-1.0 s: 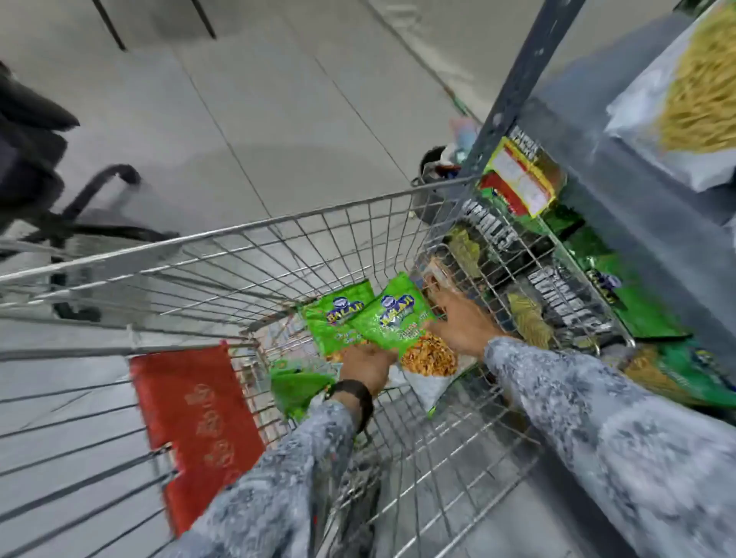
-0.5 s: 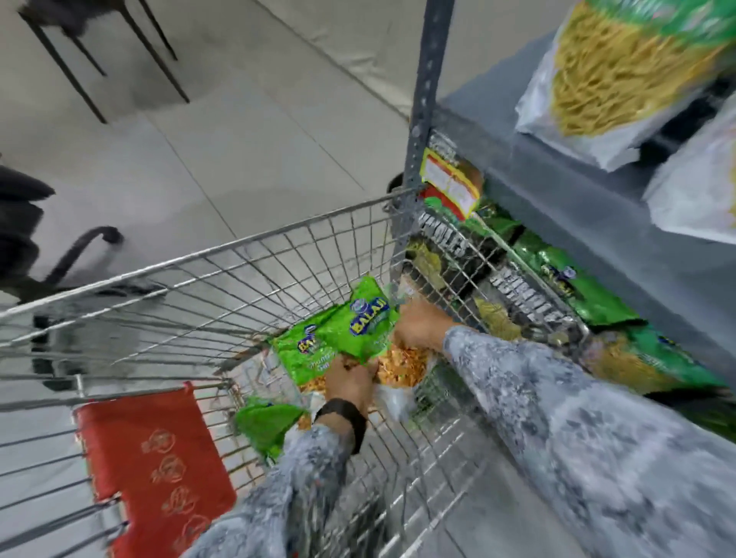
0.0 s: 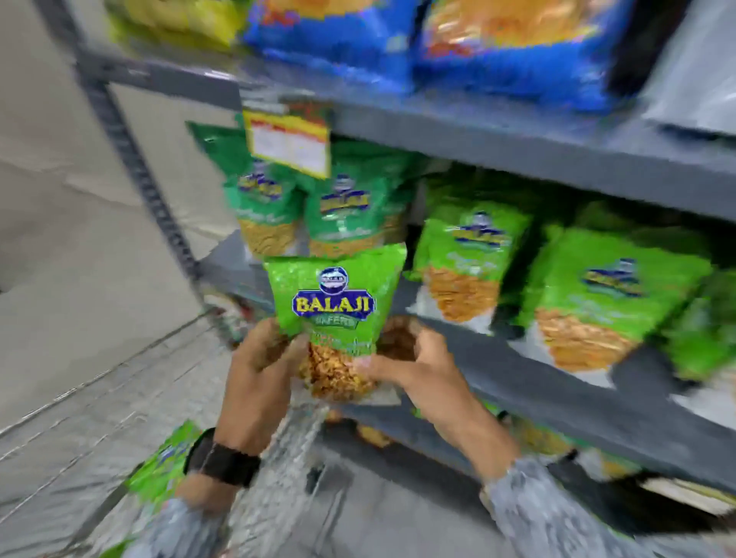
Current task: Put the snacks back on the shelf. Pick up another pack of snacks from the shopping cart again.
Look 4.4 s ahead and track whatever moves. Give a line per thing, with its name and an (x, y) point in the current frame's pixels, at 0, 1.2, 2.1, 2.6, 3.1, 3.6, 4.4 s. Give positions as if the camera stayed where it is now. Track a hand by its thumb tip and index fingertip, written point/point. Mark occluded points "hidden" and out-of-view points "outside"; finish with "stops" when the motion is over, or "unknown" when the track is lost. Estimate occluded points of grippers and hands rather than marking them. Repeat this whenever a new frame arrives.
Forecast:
green Balaji snack pack: (337, 324) (428, 286) stops
green Balaji snack pack: (159, 474) (159, 474) (182, 480) (189, 359) (592, 316) (588, 333) hidden
left hand: (308, 344)/(313, 323) (231, 327)/(217, 287) (164, 490)/(160, 504) (174, 388)/(159, 370) (535, 321)/(544, 282) (544, 332)/(544, 301) (140, 421)/(110, 389)
right hand: (354, 375)/(370, 346) (293, 321)/(305, 267) (196, 467)/(213, 454) (211, 366)/(222, 361) (604, 359)/(625, 332) (588, 372)/(612, 354) (204, 407)/(184, 355)

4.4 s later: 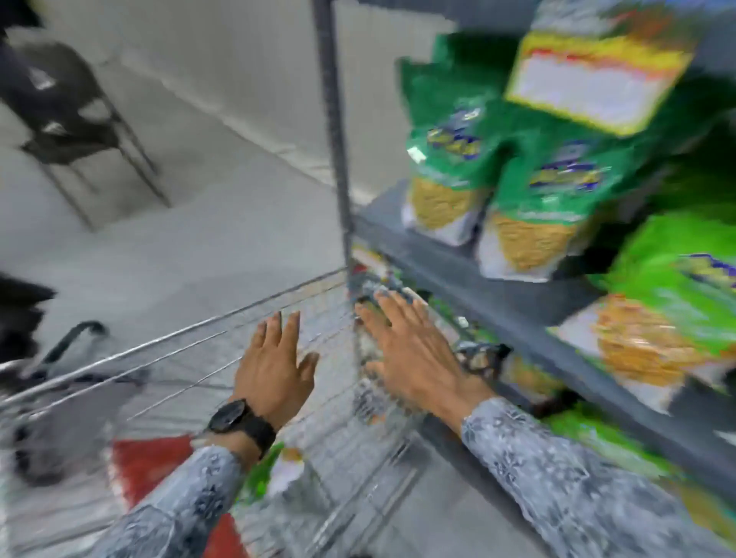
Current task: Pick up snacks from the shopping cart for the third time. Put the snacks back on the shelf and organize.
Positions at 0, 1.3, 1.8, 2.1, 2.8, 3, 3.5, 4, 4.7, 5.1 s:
green Balaji snack pack: (282, 479) (278, 436) (400, 371) outside outside outside outside outside outside outside
left hand: (312, 353)/(290, 315) (286, 424)/(283, 430) (391, 384)/(402, 359) outside outside outside outside outside outside outside
right hand: (372, 362)/(362, 304) (301, 440)/(307, 437) (462, 382)/(463, 359) outside outside outside outside unknown

